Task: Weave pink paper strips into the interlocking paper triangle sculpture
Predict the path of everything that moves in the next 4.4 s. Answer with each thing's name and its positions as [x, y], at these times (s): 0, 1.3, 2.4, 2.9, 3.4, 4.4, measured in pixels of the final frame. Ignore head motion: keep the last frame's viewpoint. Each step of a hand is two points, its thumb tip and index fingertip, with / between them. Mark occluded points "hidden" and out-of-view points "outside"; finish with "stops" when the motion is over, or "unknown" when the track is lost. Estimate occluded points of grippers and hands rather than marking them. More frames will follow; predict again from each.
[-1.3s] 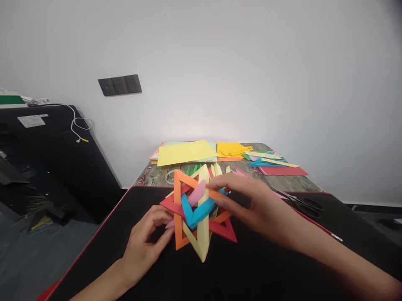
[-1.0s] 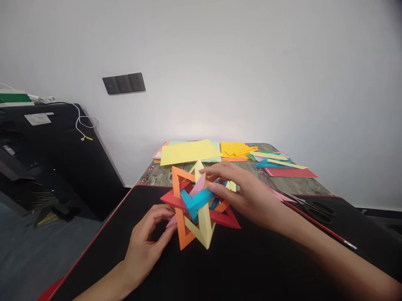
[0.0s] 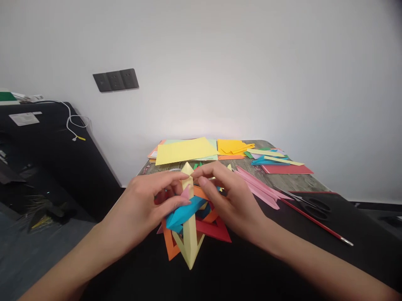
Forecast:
interlocking paper triangle sculpture: [192, 215] [173, 206] [176, 198] [178, 194] [176, 190] [178, 199]
folded pink paper strip: [187, 194] [160, 185] hidden hidden hidden hidden
folded pink paper strip: hidden [258, 181] [249, 174] [244, 172] [208, 138] [148, 174]
left hand: [189, 195]/[196, 184] [160, 189]/[166, 188] [166, 169]/[176, 176] [169, 164]/[177, 171] [170, 168]/[179, 167] [166, 173]/[160, 180]
right hand: [201, 179]/[191, 180] [255, 184]/[250, 183] [239, 172]/[239, 153] [238, 169]/[239, 137] [203, 130]/[210, 97] [149, 172]/[128, 178]

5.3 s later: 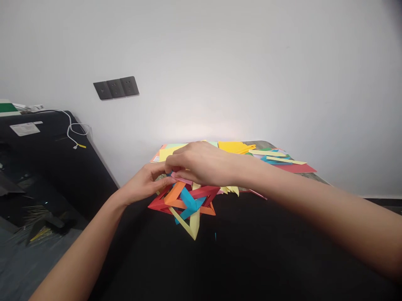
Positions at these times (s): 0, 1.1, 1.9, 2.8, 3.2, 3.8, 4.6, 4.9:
interlocking paper triangle sculpture: [186, 203] [193, 201] [196, 204] stops
folded pink paper strip: [182, 180] [203, 175] [204, 168] [206, 169] stops
left hand: [179, 178]/[178, 182] [193, 175]/[194, 177] [198, 168]/[197, 173] [199, 167]/[199, 173] [199, 168]/[199, 174] [197, 169]/[198, 175] [199, 170]/[202, 176] [198, 171]/[201, 177]
right hand: [183, 172]/[188, 180] [206, 173]/[201, 173] [203, 171]/[200, 171] [205, 171]/[206, 173] [206, 171]/[205, 173] [206, 170]/[206, 169] stops

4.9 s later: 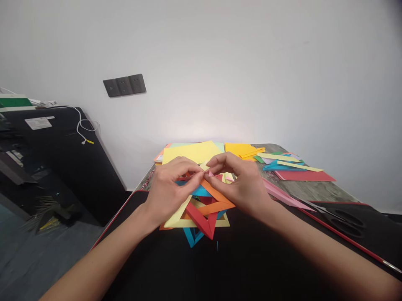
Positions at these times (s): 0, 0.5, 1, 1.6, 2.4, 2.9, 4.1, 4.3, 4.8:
interlocking paper triangle sculpture: [199, 207] [197, 207] [199, 207] [200, 206] [200, 207] [199, 206] [206, 217] [204, 210] [192, 202]
folded pink paper strip: hidden hidden [197, 176] hidden hidden hidden [202, 186] [196, 181] [184, 172]
folded pink paper strip: [210, 174] [209, 173] [208, 174] [209, 174] [209, 174] [207, 173] [211, 185] [210, 182] [193, 172]
left hand: [201, 173]/[205, 180] [201, 174]/[206, 181] [200, 176]/[211, 174] [202, 173]/[207, 175] [202, 174]/[209, 175] [201, 173]/[205, 175] [210, 187]/[216, 187] [210, 186]/[210, 177] [186, 177]/[193, 171]
right hand: [209, 175]/[210, 169] [208, 174]/[209, 170] [209, 175]/[210, 173] [208, 174]/[210, 175] [209, 173]/[210, 176] [211, 178]/[206, 178] [214, 192]/[220, 190] [212, 190]/[210, 183] [223, 189]/[215, 168]

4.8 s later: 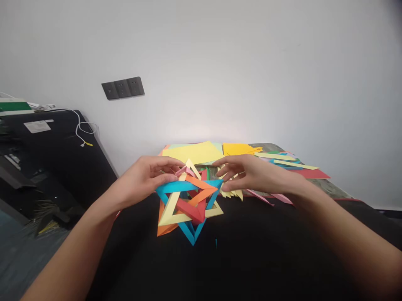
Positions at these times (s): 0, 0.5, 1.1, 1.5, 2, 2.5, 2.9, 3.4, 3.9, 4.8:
interlocking paper triangle sculpture: [189, 201] [187, 201] [187, 203] [189, 202] [196, 202] [200, 204] [200, 204] [199, 204] [207, 209] [204, 201]
folded pink paper strip: [181, 171] [180, 172] [181, 176] [182, 174] [186, 172] [189, 175] [188, 176] [188, 175] [194, 186] hidden
folded pink paper strip: [190, 171] [188, 172] [189, 173] [189, 172] [193, 168] [195, 170] [194, 170] [193, 170] [202, 181] hidden
folded pink paper strip: [258, 196] hidden hidden hidden hidden hidden hidden [250, 190] [257, 163] [215, 151]
left hand: [183, 177]/[190, 170] [182, 176]/[187, 174] [184, 183]/[185, 178] [189, 181]/[183, 180] [193, 177]/[187, 178] [194, 175]/[187, 182] [194, 175]/[186, 183] [194, 180]/[195, 172] [194, 188]/[210, 181] [195, 172]/[198, 177]
right hand: [220, 187]/[212, 167] [204, 206]/[196, 180] [209, 206]/[195, 178] [212, 198]/[198, 175] [218, 187]/[205, 164] [226, 186]/[206, 170] [223, 186]/[206, 166] [245, 183]/[249, 184] [250, 161]/[245, 151] [206, 152]/[196, 112]

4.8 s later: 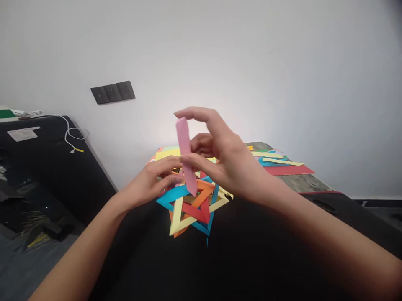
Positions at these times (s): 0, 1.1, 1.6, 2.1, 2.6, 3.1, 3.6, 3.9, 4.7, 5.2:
interlocking paper triangle sculpture: [192, 203] [201, 186] [198, 189] [197, 189] [195, 189] [195, 190] [195, 189] [195, 191] [195, 193] [202, 201]
folded pink paper strip: [187, 156] [193, 161] [189, 165] [189, 166] [187, 166] [188, 170] [192, 172] [195, 174] [201, 181] [211, 182]
left hand: [182, 175]/[185, 179] [195, 162]/[194, 164] [193, 165]/[196, 158] [191, 165]/[196, 159] [190, 166]/[196, 159] [191, 166]/[197, 158] [192, 166]/[196, 159] [192, 166]/[197, 160] [193, 166]/[200, 162] [205, 171]/[210, 172]
right hand: [187, 156]/[174, 119] [192, 147]/[177, 133] [218, 188]/[214, 187] [214, 189]/[211, 190] [213, 188]/[212, 188] [215, 192]/[215, 198] [216, 196]/[216, 205] [222, 196]/[219, 207] [229, 208]/[225, 216] [204, 170]/[210, 174]

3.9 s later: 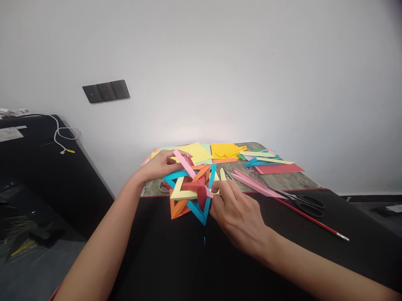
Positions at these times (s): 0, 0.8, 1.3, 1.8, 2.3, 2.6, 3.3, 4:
interlocking paper triangle sculpture: [192, 191] [192, 193] [199, 200] [200, 199] [198, 194] [196, 195] [199, 198] [204, 199]
folded pink paper strip: hidden hidden hidden [195, 170] [193, 167] [193, 167] [195, 170] [204, 166]
folded pink paper strip: [192, 174] [198, 181] [208, 181] [229, 205] [224, 204] [221, 198] [213, 193] [214, 190]
left hand: [189, 166]/[194, 160] [190, 166]/[196, 162] [202, 170]/[207, 171] [206, 172]/[206, 172] [202, 173]/[203, 170] [199, 173]/[201, 167] [202, 175]/[208, 168] [199, 177]/[213, 182]
right hand: [218, 195]/[216, 206] [225, 206]/[222, 215] [201, 170]/[207, 173] [235, 172]/[239, 177] [239, 223]/[238, 217] [237, 215]/[249, 220] [227, 208]/[229, 213] [230, 201]/[231, 203]

